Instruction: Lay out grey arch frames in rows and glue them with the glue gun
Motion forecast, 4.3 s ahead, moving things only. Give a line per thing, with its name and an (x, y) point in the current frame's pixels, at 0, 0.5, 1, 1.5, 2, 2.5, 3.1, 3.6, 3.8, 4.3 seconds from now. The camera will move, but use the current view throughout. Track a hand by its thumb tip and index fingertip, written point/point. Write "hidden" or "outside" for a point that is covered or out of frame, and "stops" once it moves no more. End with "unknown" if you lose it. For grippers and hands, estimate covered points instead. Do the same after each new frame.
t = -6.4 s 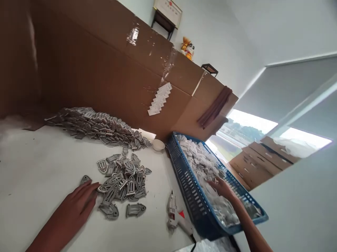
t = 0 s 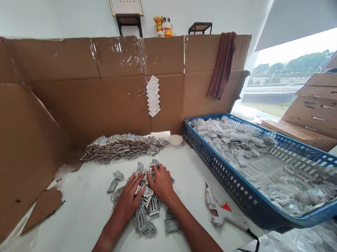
loose heap of grey arch frames: (143, 199) (144, 202) (138, 202) (138, 200) (134, 201) (112, 207) (101, 210) (99, 208) (103, 206) (103, 206)
left hand: (144, 188)/(145, 177) (133, 196)/(136, 187) (114, 200)/(119, 193) (124, 202)/(126, 195) (116, 199)/(119, 192) (150, 187)/(151, 175) (136, 184)/(139, 176) (133, 182)/(135, 175) (146, 195)/(148, 185) (152, 217)/(153, 204)
right hand: (149, 175)/(151, 169) (157, 171)/(157, 168) (154, 172)/(154, 167) (157, 178)/(158, 170) (159, 176)/(161, 167) (159, 175)/(160, 166) (160, 175)/(161, 167) (162, 174)/(161, 168) (163, 173)/(162, 167) (158, 189)/(155, 184)

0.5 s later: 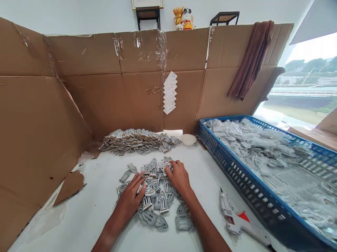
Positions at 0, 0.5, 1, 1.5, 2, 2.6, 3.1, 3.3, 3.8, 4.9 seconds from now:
loose heap of grey arch frames: (155, 193) (150, 192) (149, 190) (146, 191) (126, 192) (116, 194) (115, 191) (118, 191) stops
left hand: (145, 185)/(147, 178) (128, 186)/(132, 181) (137, 190)/(139, 183) (130, 186)/(132, 180) (161, 179)/(162, 169) (148, 175)/(150, 168) (145, 173)/(147, 167) (158, 187)/(159, 178) (163, 208)/(164, 196) (157, 176)/(157, 171)
right hand: (168, 166)/(169, 163) (166, 166)/(166, 161) (168, 172)/(169, 165) (170, 171)/(172, 163) (170, 170)/(171, 161) (171, 170)/(172, 162) (173, 169)/(172, 163) (174, 169)/(173, 163) (168, 183)/(165, 177) (166, 167)/(165, 163)

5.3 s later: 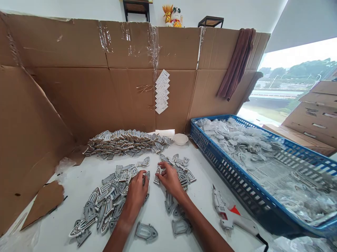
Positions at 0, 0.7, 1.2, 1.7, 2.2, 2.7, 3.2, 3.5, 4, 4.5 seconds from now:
grey arch frame: (146, 177) (149, 178) (152, 181) (151, 184) (155, 182) (145, 186) stops
left hand: (145, 176)/(147, 173) (146, 177)/(148, 175) (147, 178)/(148, 176) (147, 179)/(148, 176) (156, 184)/(159, 176) (162, 191)/(162, 180) stops
right hand: (157, 175)/(157, 166) (159, 178)/(151, 174) (154, 183)/(153, 172) (158, 189)/(159, 177) (168, 169)/(167, 165) (172, 171)/(171, 164) (172, 170)/(175, 166) (167, 174)/(170, 175) (165, 168)/(163, 166) (165, 167)/(165, 163)

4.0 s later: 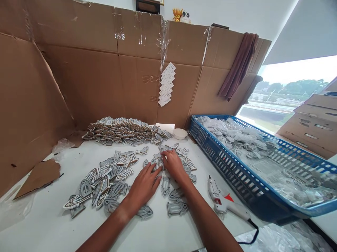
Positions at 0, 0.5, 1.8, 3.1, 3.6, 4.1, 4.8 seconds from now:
left hand: (160, 177)/(162, 167) (159, 177)/(159, 168) (161, 176)/(161, 166) (168, 178)/(167, 167) (168, 180)/(169, 173) (165, 184)/(166, 179) (167, 186)/(168, 180)
right hand: (163, 157)/(160, 155) (163, 157)/(163, 154) (170, 159)/(167, 158) (172, 159)/(171, 156) (174, 155)/(174, 156) (187, 159)/(181, 155) (179, 148)/(179, 146)

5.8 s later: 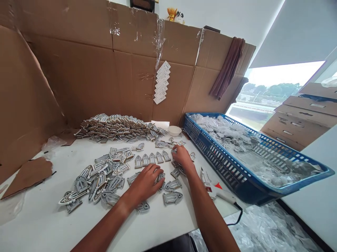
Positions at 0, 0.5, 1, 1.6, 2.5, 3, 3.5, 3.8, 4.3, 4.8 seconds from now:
grey arch frame: (142, 206) (142, 206) (142, 206) (142, 206) (113, 215) (127, 196) (131, 184) (133, 179) (136, 173) (136, 173)
grey arch frame: (173, 198) (173, 198) (173, 198) (173, 198) hidden hidden (168, 196) (165, 194) (176, 212) (178, 192)
grey arch frame: (161, 181) (161, 181) (161, 181) (161, 181) (147, 183) (147, 176) (144, 174) stops
grey arch frame: (173, 185) (173, 185) (173, 185) (173, 185) hidden hidden hidden hidden (175, 186) (168, 191)
left hand: (163, 177)/(164, 172) (163, 177)/(164, 172) (160, 171)/(159, 172) (132, 192)/(138, 183) (108, 205)/(122, 193) (131, 192)/(132, 186) (136, 175)/(139, 171) (138, 181)/(143, 174) (172, 189)/(175, 183) (160, 188)/(173, 186)
right hand: (174, 152)/(172, 148) (172, 151)/(171, 148) (175, 147)/(171, 144) (163, 144)/(158, 143) (147, 187)/(148, 177) (144, 184)/(147, 173) (173, 205)/(165, 195) (170, 200)/(163, 198) (173, 219)/(176, 221) (179, 206)/(173, 208)

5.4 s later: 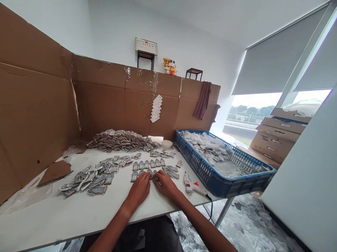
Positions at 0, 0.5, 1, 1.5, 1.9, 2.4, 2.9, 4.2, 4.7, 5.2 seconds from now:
grey arch frame: hidden hidden hidden hidden hidden (168, 167) (166, 171) (154, 183) (132, 193) (132, 197)
left hand: (147, 181)/(152, 175) (147, 182)/(152, 175) (148, 182)/(152, 175) (148, 182)/(152, 175) (148, 182)/(151, 175) (148, 182)/(152, 176) (148, 182)/(152, 176) (155, 186)/(156, 179) (133, 194)/(133, 193) (129, 194)/(129, 189)
right hand: (155, 181)/(152, 180) (165, 179)/(162, 176) (166, 178)/(163, 179) (164, 176)/(160, 176) (169, 173)/(164, 167) (168, 170)/(170, 168) (170, 176)/(167, 173) (159, 173)/(160, 175) (178, 169)/(176, 167) (162, 174)/(164, 171)

